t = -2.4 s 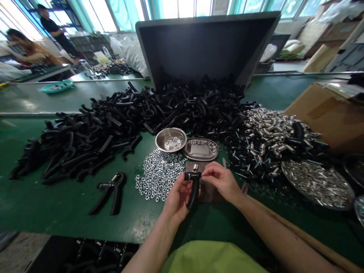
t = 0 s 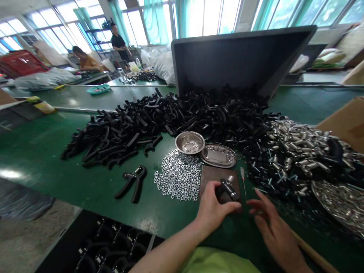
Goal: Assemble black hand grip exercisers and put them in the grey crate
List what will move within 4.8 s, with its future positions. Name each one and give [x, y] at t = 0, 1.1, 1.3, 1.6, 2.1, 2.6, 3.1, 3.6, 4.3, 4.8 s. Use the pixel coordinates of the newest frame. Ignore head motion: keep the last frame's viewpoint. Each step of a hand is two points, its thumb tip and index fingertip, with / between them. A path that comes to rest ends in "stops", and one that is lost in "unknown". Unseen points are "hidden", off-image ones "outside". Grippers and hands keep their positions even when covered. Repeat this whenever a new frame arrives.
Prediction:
black grip handle with spring attached: [227, 191] [232, 208] [233, 208] [231, 205] [234, 210] [227, 203] [226, 217] [224, 208] stops
black hooked grip handle: hidden hidden [139, 144] [189, 170] [213, 192] [206, 190] [209, 204] [213, 196] [207, 200] [207, 200]
right hand: [256, 211]/[252, 193] [234, 192]/[230, 190] [236, 192]/[230, 190] [238, 188]/[230, 186] [239, 192]/[231, 194] [240, 190]/[232, 193] [219, 194]/[222, 201] [219, 190]/[222, 194] [204, 140]/[202, 142] [218, 145]/[216, 146]

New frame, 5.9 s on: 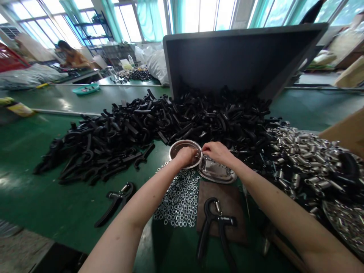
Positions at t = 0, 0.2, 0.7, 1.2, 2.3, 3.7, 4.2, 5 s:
wooden-handled hammer: [289, 253] [289, 253] hidden hidden outside outside outside outside
black grip handle with spring attached: [224, 235] [224, 235] [224, 235] [224, 235] [224, 232] [223, 234] [204, 216] [210, 221]
black hooked grip handle: [205, 229] [205, 229] [205, 229] [205, 229] [205, 228] [205, 222] [224, 227] [231, 231]
left hand: [193, 157]/[196, 155] [189, 151]/[193, 148] [170, 162]/[169, 162] [209, 210]/[209, 213] [215, 217]/[216, 220] [211, 227]/[211, 213] [231, 238]/[227, 222] [215, 177]/[216, 176]
right hand: [204, 152]/[202, 152] [200, 150]/[197, 150] [178, 161]/[180, 158] [213, 183]/[212, 184] [296, 270]/[296, 260] [255, 251]/[241, 227] [281, 244]/[272, 236] [225, 177]/[222, 178]

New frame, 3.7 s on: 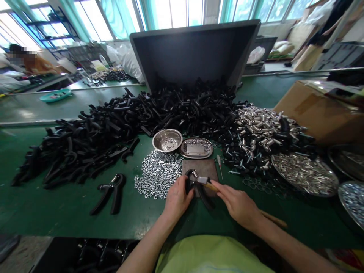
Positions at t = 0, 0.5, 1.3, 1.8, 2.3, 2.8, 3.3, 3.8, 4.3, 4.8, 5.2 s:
wooden-handled hammer: [239, 199] [268, 206] [233, 176] [233, 176] [233, 176] [233, 176] [233, 176] [261, 198] [224, 165] [226, 180] [223, 189]
black grip handle with spring attached: [204, 194] [187, 184] [192, 186] [192, 186] [192, 187] [192, 189] [193, 186] [192, 188] [192, 188] [193, 185] [193, 184]
black hooked grip handle: [188, 188] [202, 187] [208, 189] [208, 189] [208, 189] [208, 190] [208, 188] [209, 188] [208, 188] [207, 189] [207, 191]
left hand: [191, 189]/[190, 178] [203, 188]/[203, 181] [193, 153]/[195, 152] [196, 151]/[198, 152] [194, 173]/[191, 175] [196, 178]/[194, 179] [204, 179]/[203, 179] [204, 180]/[201, 178] [204, 179]/[201, 178] [198, 187]/[194, 177] [193, 190]/[195, 188]
right hand: [221, 193]/[211, 181] [240, 185]/[236, 183] [202, 152]/[200, 153] [209, 149]/[204, 149] [205, 166]/[206, 166] [203, 168]/[203, 168] [233, 179]/[229, 173] [258, 198]/[254, 193] [231, 174]/[223, 162] [234, 181]/[225, 168] [233, 193]/[222, 178]

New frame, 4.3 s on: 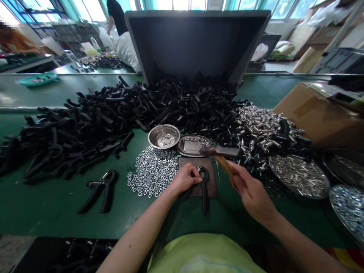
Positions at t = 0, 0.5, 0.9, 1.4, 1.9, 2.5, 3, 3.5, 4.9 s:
wooden-handled hammer: [234, 176] [239, 202] hidden [232, 213] [267, 213] [269, 222] [270, 217] [270, 213] [270, 213]
black grip handle with spring attached: [188, 189] [189, 186] [189, 185] [189, 184] [188, 185] [181, 198] [129, 174] hidden [89, 194]
black hooked grip handle: [205, 189] [203, 191] [204, 192] [204, 192] [200, 197] [183, 190] [143, 177] [108, 192] [108, 192]
left hand: [201, 181]/[198, 179] [195, 188]/[191, 178] [190, 191]/[192, 189] [190, 191]/[192, 190] [187, 192]/[189, 192] [188, 192]/[187, 195] [135, 177]/[134, 176] [112, 156]/[109, 154] [149, 170]/[148, 167]
right hand: [231, 177]/[222, 165] [234, 185]/[224, 170] [232, 197]/[221, 181] [230, 196]/[219, 180] [255, 204]/[246, 187] [259, 212]/[251, 195] unknown

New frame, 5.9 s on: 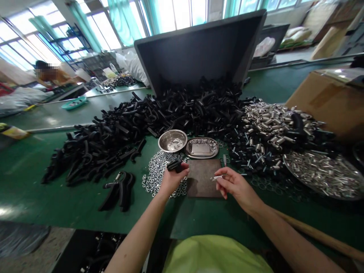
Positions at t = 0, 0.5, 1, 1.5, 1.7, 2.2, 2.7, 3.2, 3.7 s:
black grip handle with socket: [175, 166] [183, 189] [201, 182] [202, 187] [195, 190] [192, 186] [202, 184] [207, 186] [192, 186]
silver coil spring: [218, 177] [209, 182] [212, 173] [207, 173] [200, 173] [194, 168] [205, 172] [214, 176] [188, 167]
left hand: [189, 170]/[189, 167] [202, 191]/[203, 187] [211, 186]/[207, 182] [212, 186]/[211, 188] [199, 180]/[205, 189] [193, 172]/[199, 179] [208, 178]/[208, 187] [208, 179]/[211, 188] [189, 168]/[194, 176]
right hand: [216, 178]/[215, 175] [207, 180]/[207, 181] [209, 176]/[210, 172] [205, 171]/[205, 172] [213, 153]/[211, 155] [211, 150]/[209, 152] [208, 177]/[204, 178] [218, 156]/[215, 158] [231, 146]/[225, 143]

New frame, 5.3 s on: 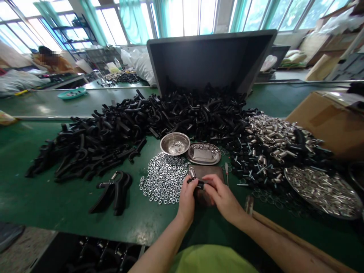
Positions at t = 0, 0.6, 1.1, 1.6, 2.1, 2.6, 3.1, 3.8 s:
black grip handle with socket: [194, 187] [201, 189] [202, 189] [201, 190] [200, 190] [202, 192] [203, 193] [192, 186]
silver coil spring: [192, 174] [206, 179] [206, 179] [206, 180] [206, 180] [206, 180] [207, 180] [190, 169]
adjustment screw with black knob: [201, 185] [204, 195] [204, 195] [203, 195] [203, 195] [204, 196] [204, 197] [185, 175]
left hand: [196, 178]/[195, 178] [205, 199]/[200, 184] [205, 199]/[199, 182] [205, 199]/[199, 183] [205, 200]/[200, 185] [204, 199]/[202, 181] [205, 200]/[204, 180] [183, 172]/[191, 176]
right hand: [204, 184]/[203, 180] [184, 146]/[182, 148] [175, 151]/[175, 147] [185, 143]/[180, 142] [202, 178]/[202, 182] [204, 177]/[201, 179] [206, 150]/[205, 153] [208, 164]/[207, 164]

